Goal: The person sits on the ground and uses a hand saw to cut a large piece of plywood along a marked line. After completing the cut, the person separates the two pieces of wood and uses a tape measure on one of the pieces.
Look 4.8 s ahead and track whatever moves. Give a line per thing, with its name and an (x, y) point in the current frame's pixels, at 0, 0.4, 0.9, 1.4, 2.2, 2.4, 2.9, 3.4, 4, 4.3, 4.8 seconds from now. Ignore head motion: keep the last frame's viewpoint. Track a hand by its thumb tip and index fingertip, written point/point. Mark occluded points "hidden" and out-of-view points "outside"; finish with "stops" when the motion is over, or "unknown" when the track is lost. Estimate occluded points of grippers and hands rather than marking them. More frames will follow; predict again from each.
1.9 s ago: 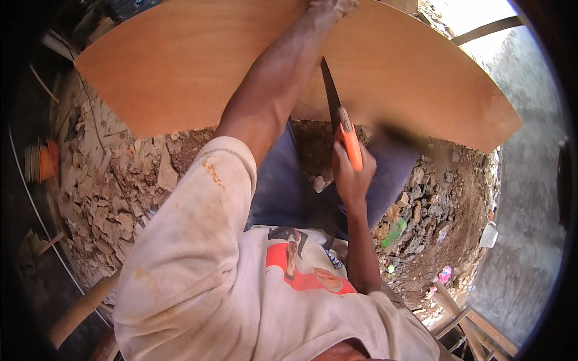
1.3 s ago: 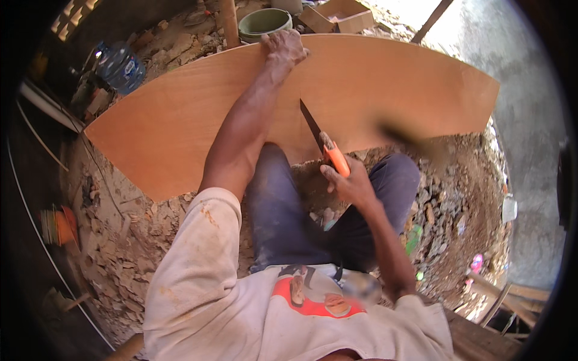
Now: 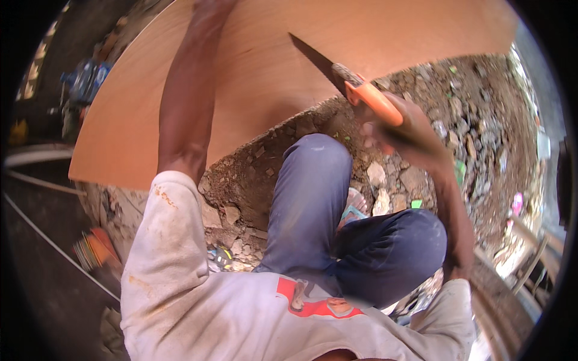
hand saw with orange handle: (348, 83) (340, 92) (327, 96) (314, 86) (294, 72) (313, 91) (330, 119) (330, 122) (289, 62) (332, 125) (317, 112)
large plywood sheet: (271, 59) (278, 43) (274, 41) (272, 33) (258, 46) (275, 44) (275, 42) (272, 45) (270, 42) (273, 47) (269, 47)
right hand: (365, 127)/(366, 116) (345, 133)/(351, 122) (329, 133)/(337, 129) (315, 121)/(323, 115) (298, 97)/(302, 86) (315, 118)/(320, 106) (333, 152)/(337, 135) (333, 151)/(336, 143) (294, 88)/(296, 73) (333, 148)/(337, 131) (324, 142)/(326, 130)

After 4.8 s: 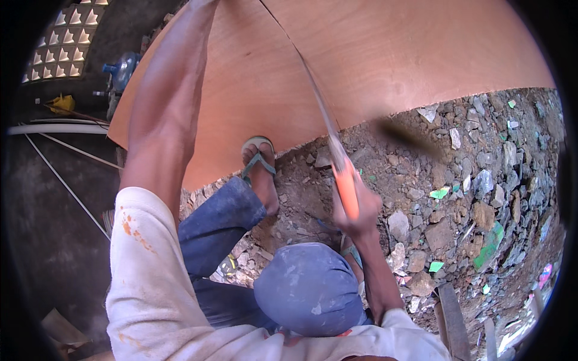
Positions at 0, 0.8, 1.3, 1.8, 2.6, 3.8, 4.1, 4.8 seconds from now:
hand saw with orange handle: (335, 147) (352, 174) (355, 174) (353, 167) (330, 149) (351, 164) (338, 138) (368, 182)
right hand: (337, 184)/(341, 170) (349, 198)/(354, 180) (352, 205)/(357, 188) (347, 194)/(354, 177) (328, 189)/(333, 183) (349, 193)/(356, 173) (337, 167)/(344, 155) (356, 204)/(363, 194)

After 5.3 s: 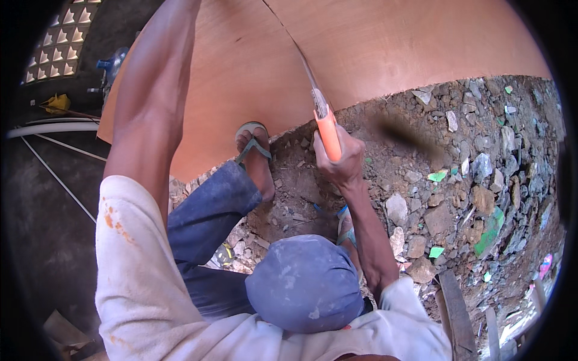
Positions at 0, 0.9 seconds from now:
right hand: (318, 132)/(324, 134) (330, 140)/(331, 129)

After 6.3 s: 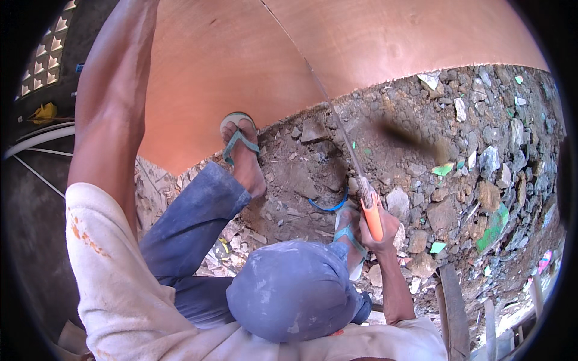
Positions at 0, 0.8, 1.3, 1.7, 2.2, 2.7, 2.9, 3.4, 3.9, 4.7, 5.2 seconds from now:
hand saw with orange handle: (361, 180) (333, 114) (339, 118) (335, 109) (333, 98) (343, 115) (344, 122) (366, 159) (365, 166) (363, 166) (357, 160)
large plywood sheet: (296, 41) (296, 43) (282, 9) (272, 4) (291, 31) (305, 33) (309, 40) (303, 32) (312, 46) (312, 40) (310, 44)
left hand: outside outside outside outside (287, 94)/(309, 106) (283, 93)/(300, 83) (288, 94)/(300, 83) (291, 91)/(296, 89) (283, 102)/(294, 91) (287, 100)/(295, 84) (286, 100)/(293, 85)
right hand: (362, 214)/(363, 199) (334, 141)/(336, 134) (338, 150)/(343, 141) (333, 135)/(342, 139) (331, 123)/(339, 123) (341, 146)/(348, 145) (342, 153)/(350, 152) (368, 198)/(378, 183) (354, 217)/(364, 205) (351, 215)/(356, 211) (348, 207)/(353, 202)

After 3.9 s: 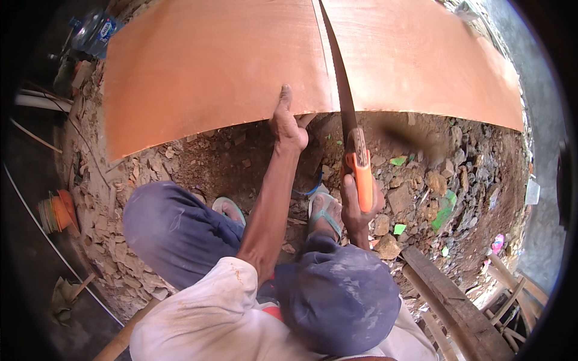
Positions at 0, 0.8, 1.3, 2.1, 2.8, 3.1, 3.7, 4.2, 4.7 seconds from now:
hand saw with orange handle: (355, 135) (360, 136) (353, 133) (349, 133) (351, 190) (353, 151) (359, 151) (353, 131) (353, 126)
large plywood sheet: (318, 50) (327, 43) (323, 46) (323, 39) (324, 32) (321, 27) (332, 34) (328, 29) (325, 20)
left hand: (288, 85)/(290, 83) (301, 79)/(299, 74) (298, 80)/(294, 76) (293, 72)/(290, 71) (297, 67)/(297, 65) (296, 57)/(298, 56) (311, 68)/(311, 65) (302, 59)/(304, 57) (301, 54)/(307, 56)
right hand: (347, 177)/(352, 169) (346, 175)/(347, 173) (341, 170)/(343, 168) (333, 171)/(339, 174) (341, 231)/(347, 217) (341, 198)/(346, 191) (349, 186)/(354, 177) (338, 180)/(343, 178) (341, 170)/(349, 162)

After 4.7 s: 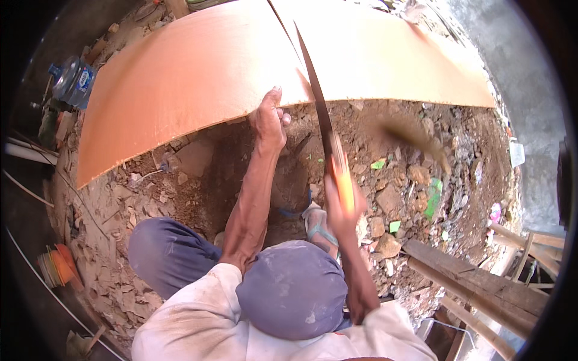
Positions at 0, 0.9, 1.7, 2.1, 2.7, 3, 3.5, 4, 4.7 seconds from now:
hand saw with orange handle: (332, 140) (337, 161) (332, 137) (341, 114) (385, 154) (399, 209) (397, 186) stops
large plywood sheet: (293, 47) (296, 48) (299, 50) (305, 46) (299, 53) (295, 64) (290, 64) (299, 57) (299, 57)
left hand: (276, 83)/(281, 83) (284, 95)/(287, 93) (287, 103)/(292, 101) (294, 95)/(296, 93) (286, 106)/(285, 104) (246, 119)/(253, 132) (167, 140)/(175, 135) (186, 86)/(171, 84) (134, 139)/(139, 133)
right hand: (329, 182)/(334, 173) (333, 203)/(336, 194) (336, 180)/(339, 173) (337, 162)/(339, 157) (370, 197)/(371, 190) (383, 218)/(389, 220) (334, 96)/(341, 79) (320, 94)/(326, 75) (354, 99)/(368, 93)

